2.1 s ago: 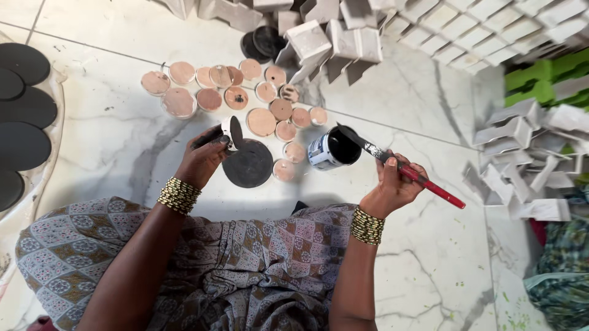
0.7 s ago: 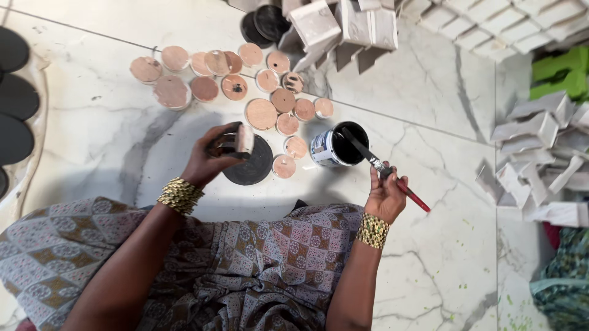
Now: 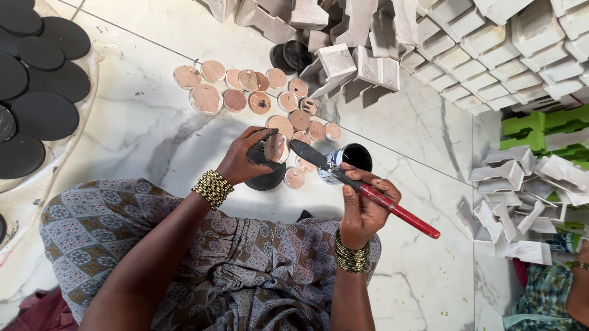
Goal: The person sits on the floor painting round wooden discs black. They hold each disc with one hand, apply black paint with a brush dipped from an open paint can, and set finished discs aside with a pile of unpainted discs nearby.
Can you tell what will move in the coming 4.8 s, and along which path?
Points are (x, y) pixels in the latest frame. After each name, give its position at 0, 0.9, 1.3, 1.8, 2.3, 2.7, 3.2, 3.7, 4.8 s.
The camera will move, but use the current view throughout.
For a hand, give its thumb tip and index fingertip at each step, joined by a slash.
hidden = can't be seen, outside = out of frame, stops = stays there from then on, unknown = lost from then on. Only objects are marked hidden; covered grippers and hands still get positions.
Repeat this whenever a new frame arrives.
red-handled paintbrush: (364, 188) (369, 182) (370, 193) (361, 198) (364, 196) (369, 186) (366, 191) (359, 186) (376, 201)
right hand: (345, 186)/(375, 181) (353, 180)/(382, 175) (353, 190)/(381, 187) (341, 196)/(366, 193) (346, 191)/(372, 191) (349, 180)/(375, 177) (347, 187)/(374, 183) (339, 182)/(366, 180) (353, 193)/(371, 193)

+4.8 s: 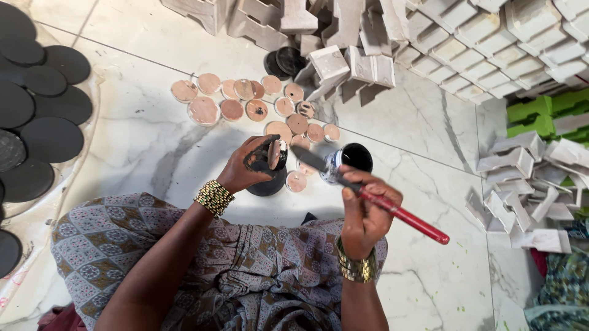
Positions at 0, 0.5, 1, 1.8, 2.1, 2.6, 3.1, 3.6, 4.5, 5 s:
small round wooden disc, partly painted black: (276, 154) (277, 156) (270, 146) (258, 156) (260, 160) (262, 153) (266, 142) (271, 143) (269, 141) (267, 137)
red-handled paintbrush: (368, 194) (369, 186) (423, 192) (376, 177) (379, 179) (392, 192) (360, 182) (337, 191) (332, 191) (342, 195)
left hand: (269, 178)/(272, 137) (270, 179)/(275, 137) (267, 169)/(266, 133) (254, 171)/(254, 146) (256, 175)/(256, 149) (261, 171)/(259, 140) (266, 166)/(262, 124) (265, 166)/(266, 125) (268, 163)/(261, 122) (267, 158)/(258, 123)
right hand: (345, 188)/(363, 186) (347, 184)/(370, 179) (404, 184)/(433, 186) (366, 176)/(379, 170) (369, 176)/(382, 171) (400, 195)/(409, 197) (348, 177)/(373, 175) (323, 187)/(342, 185) (318, 188)/(335, 186) (327, 192)/(346, 189)

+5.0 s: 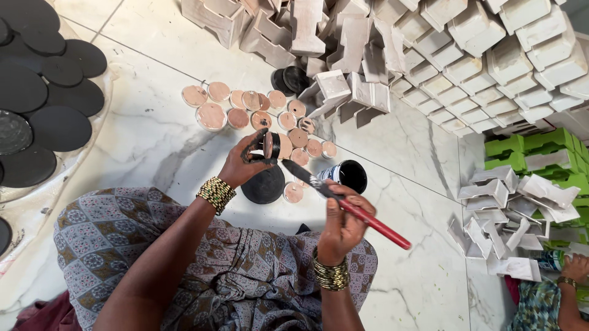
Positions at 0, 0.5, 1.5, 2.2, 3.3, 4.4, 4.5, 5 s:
small round wooden disc, partly painted black: (271, 145) (272, 152) (278, 157) (279, 154) stops
left hand: (269, 166)/(264, 131) (268, 171)/(266, 138) (275, 179)/(273, 137) stops

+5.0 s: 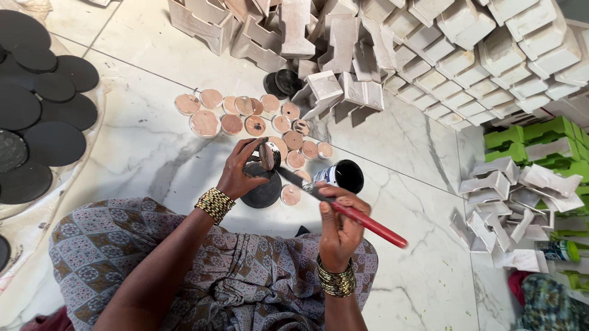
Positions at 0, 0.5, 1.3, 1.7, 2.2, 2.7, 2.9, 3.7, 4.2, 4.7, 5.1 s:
red-handled paintbrush: (340, 206) (340, 204) (340, 197) (353, 203) (345, 204) (351, 203) (339, 203) (332, 208) (341, 186) (348, 202) (337, 203)
left hand: (266, 182)/(262, 140) (268, 186)/(269, 143) (267, 184)/(264, 144) (262, 170)/(261, 144) (259, 163)/(259, 150) (269, 180)/(265, 148) (271, 184)/(268, 146) (266, 178)/(262, 144) (268, 186)/(269, 150) (268, 182)/(266, 145) (265, 174)/(260, 145)
right hand: (325, 202)/(342, 200) (325, 202)/(342, 199) (326, 195)/(341, 192) (338, 202)/(359, 199) (332, 203)/(352, 200) (335, 199)/(355, 198) (322, 198)/(337, 197) (317, 206)/(333, 203) (326, 183)/(342, 181) (332, 199)/(349, 196) (324, 201)/(339, 198)

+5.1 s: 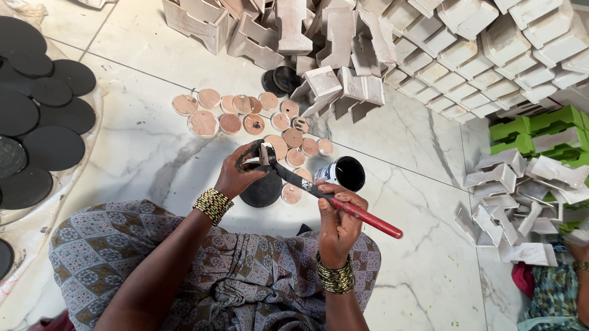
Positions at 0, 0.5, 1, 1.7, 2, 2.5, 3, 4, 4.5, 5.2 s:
small round wooden disc, partly painted black: (267, 154) (267, 154) (269, 157) (271, 161) (270, 162) (270, 164) (271, 166) (262, 160) (252, 166) (250, 170)
red-handled paintbrush: (336, 201) (342, 200) (333, 194) (339, 195) (339, 197) (332, 199) (341, 197) (376, 193) (382, 201) (364, 193)
left hand: (264, 173)/(258, 143) (262, 170)/(263, 150) (266, 177)/(260, 147) (267, 179)/(267, 148) (266, 176)/(264, 148) (270, 186)/(267, 147) (269, 188)/(267, 148) (259, 177)/(256, 147) (246, 175)/(249, 156) (243, 176)/(247, 160)
right hand: (323, 200)/(338, 196) (330, 196)/(345, 195) (318, 192)/(333, 188) (323, 194)/(338, 189) (325, 194)/(341, 191) (317, 196)/(331, 194) (323, 195)/(339, 192) (365, 188)/(383, 187) (373, 194)/(387, 195) (356, 187)/(364, 186)

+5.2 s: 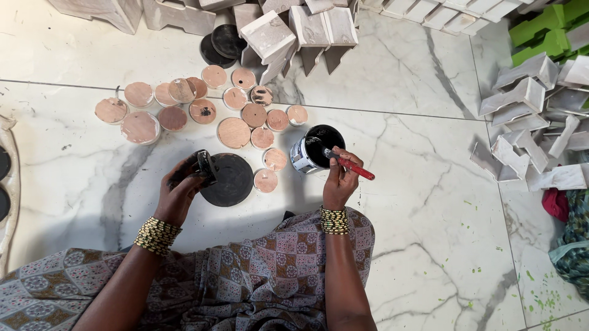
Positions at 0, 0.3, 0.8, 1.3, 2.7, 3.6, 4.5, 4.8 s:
small round wooden disc, partly painted black: (207, 167) (207, 166) (212, 155) (222, 158) (225, 156) (228, 154) (224, 159) (227, 162)
red-handled paintbrush: (344, 162) (347, 165) (372, 177) (337, 199) (304, 226) (288, 217) (283, 211) (292, 214)
left hand: (198, 177)/(202, 155) (200, 176)/(201, 154) (210, 175)/(199, 143) (227, 186)/(207, 143) (230, 184)/(209, 138) (229, 178)/(217, 138) (230, 185)/(212, 140) (231, 185)/(216, 142)
right hand: (334, 157)/(344, 154) (336, 159)/(347, 155) (364, 169)/(383, 170) (322, 195)/(349, 192) (287, 222)/(304, 222) (271, 214)/(288, 210) (266, 210)/(280, 206) (274, 208)/(290, 207)

